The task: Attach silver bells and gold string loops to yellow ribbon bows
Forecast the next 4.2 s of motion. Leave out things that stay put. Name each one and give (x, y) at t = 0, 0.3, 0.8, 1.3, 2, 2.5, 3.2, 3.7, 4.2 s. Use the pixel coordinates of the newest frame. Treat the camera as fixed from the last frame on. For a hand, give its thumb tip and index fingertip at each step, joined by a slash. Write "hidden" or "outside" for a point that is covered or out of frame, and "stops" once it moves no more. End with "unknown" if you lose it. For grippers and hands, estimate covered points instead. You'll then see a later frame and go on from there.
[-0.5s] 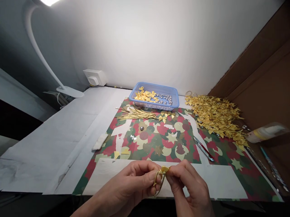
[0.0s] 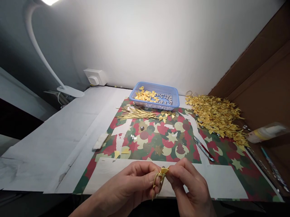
yellow ribbon bow with silver bell: (163, 172) (163, 173) (164, 173) (164, 173) (165, 171) (162, 170) (161, 173) (157, 169) (156, 169)
left hand: (162, 174)/(159, 187) (163, 174)/(161, 186) (162, 176)/(161, 185) (163, 175)/(161, 185) (165, 173)/(163, 184) (166, 169)/(162, 185) (163, 174)/(161, 186) (156, 168)/(151, 185) (155, 168)/(153, 182)
right hand: (171, 173)/(166, 182) (169, 173)/(165, 181) (171, 172)/(166, 181) (172, 172)/(168, 183) (167, 171)/(167, 184) (164, 170)/(165, 175) (163, 172)/(167, 173) (165, 169)/(156, 170) (164, 168)/(157, 171)

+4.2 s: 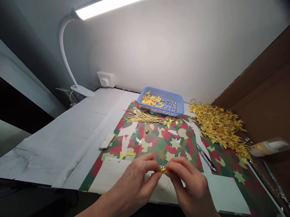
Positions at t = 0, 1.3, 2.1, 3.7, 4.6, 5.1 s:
yellow ribbon bow with silver bell: (163, 171) (160, 154) (159, 151) (159, 169) (169, 175) (167, 173)
thin gold string: (163, 186) hidden (156, 169) (166, 174) (168, 186) (166, 187)
left hand: (162, 170)/(159, 184) (153, 157)/(157, 168) (154, 155)/(156, 163) (153, 164)/(152, 176) (164, 174)/(170, 173) (160, 174)/(165, 181)
right hand: (171, 170)/(165, 173) (172, 163)/(165, 170) (161, 161)/(157, 167) unknown

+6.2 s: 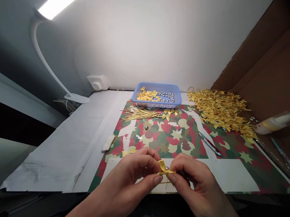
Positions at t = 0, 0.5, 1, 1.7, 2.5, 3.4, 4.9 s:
yellow ribbon bow with silver bell: (164, 169) (165, 168) (163, 165) (161, 164) (162, 162) (163, 162) (161, 160)
thin gold string: (166, 184) (166, 180) (162, 174) (160, 173) (161, 170) hidden (166, 169)
left hand: (163, 175)/(165, 187) (163, 170)/(167, 180) (162, 165)/(164, 172) (161, 162)/(162, 168) (162, 162)/(164, 163) (161, 158)/(163, 168) (159, 156)/(161, 167)
right hand: (170, 173)/(173, 185) (170, 172)/(173, 183) (184, 162)/(175, 163) (170, 176)/(162, 176) (168, 171)/(163, 177) (169, 166)/(164, 170) (173, 165)/(170, 156)

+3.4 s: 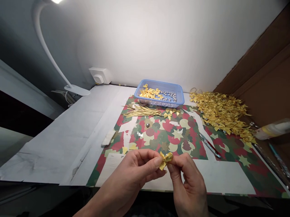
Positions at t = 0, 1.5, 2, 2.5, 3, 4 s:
yellow ribbon bow with silver bell: (165, 160) (163, 157) (160, 158) (158, 156) (161, 163) (158, 150)
thin gold string: hidden (168, 167) (164, 167) (169, 168) (175, 169) (171, 164)
left hand: (165, 156)/(166, 166) (162, 154)/(163, 164) (161, 157)/(163, 168) (155, 154)/(154, 164) (160, 158)/(159, 169) (156, 152)/(154, 159)
right hand: (171, 164)/(166, 167) (176, 164)/(173, 155) (171, 159)/(163, 165) (230, 168)/(233, 166) (198, 166)/(191, 166) (191, 158)/(187, 149)

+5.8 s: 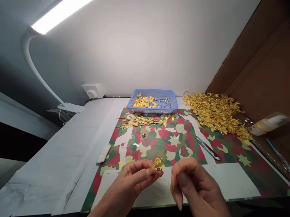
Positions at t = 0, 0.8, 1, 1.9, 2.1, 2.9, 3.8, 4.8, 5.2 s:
yellow ribbon bow with silver bell: (158, 165) (155, 166) (156, 167) (155, 168) (155, 170) (157, 167) (154, 165) (151, 163) (147, 160)
thin gold string: (161, 173) hidden hidden hidden hidden (163, 161) (171, 158) (171, 162) (179, 160)
left hand: (156, 168)/(157, 171) (155, 165)/(153, 170) (159, 168)/(158, 175) (154, 161)/(153, 173) (157, 162)/(153, 173) (154, 165)/(150, 174) (144, 166)/(139, 170) (153, 161)/(134, 169) (148, 157)/(136, 159)
right hand: (180, 168)/(174, 179) (166, 170)/(157, 178) (163, 169)/(154, 170) (164, 168)/(158, 173) (165, 169)/(156, 170) (167, 150)/(167, 155) (184, 145)/(186, 147) (198, 151)/(196, 153) (220, 149)/(219, 151)

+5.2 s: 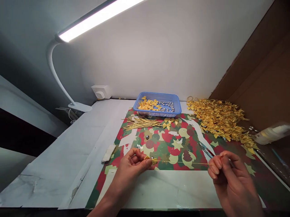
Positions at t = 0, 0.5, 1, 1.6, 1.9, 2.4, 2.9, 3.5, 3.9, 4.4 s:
yellow ribbon bow with silver bell: (152, 161) (152, 157) (165, 164) (165, 168) (162, 166) (162, 169) (162, 169) (163, 170) (163, 172) (161, 168)
thin gold string: (184, 163) (184, 170) (194, 179) (201, 175) (200, 171) stops
metal thread snips: (206, 150) (206, 150) (210, 152) (178, 173) (173, 171) (172, 172) (172, 172) (172, 172) (172, 171) (174, 174)
left hand: (153, 157)/(141, 159) (155, 154)/(147, 156) (164, 162)/(159, 147) (163, 172)/(164, 165) (158, 172)/(158, 168) (159, 174)/(158, 170) (158, 174)/(159, 170) (162, 175)/(161, 171) (163, 176)/(161, 172) (160, 173)/(158, 170)
right hand: (224, 154)/(223, 156) (220, 166)/(219, 168) (211, 154)/(209, 152) (181, 196)/(170, 176) (177, 187)/(172, 170) (178, 187)/(173, 170) (177, 188)/(174, 171) (177, 187)/(173, 171) (177, 186)/(173, 170) (179, 188)/(177, 173)

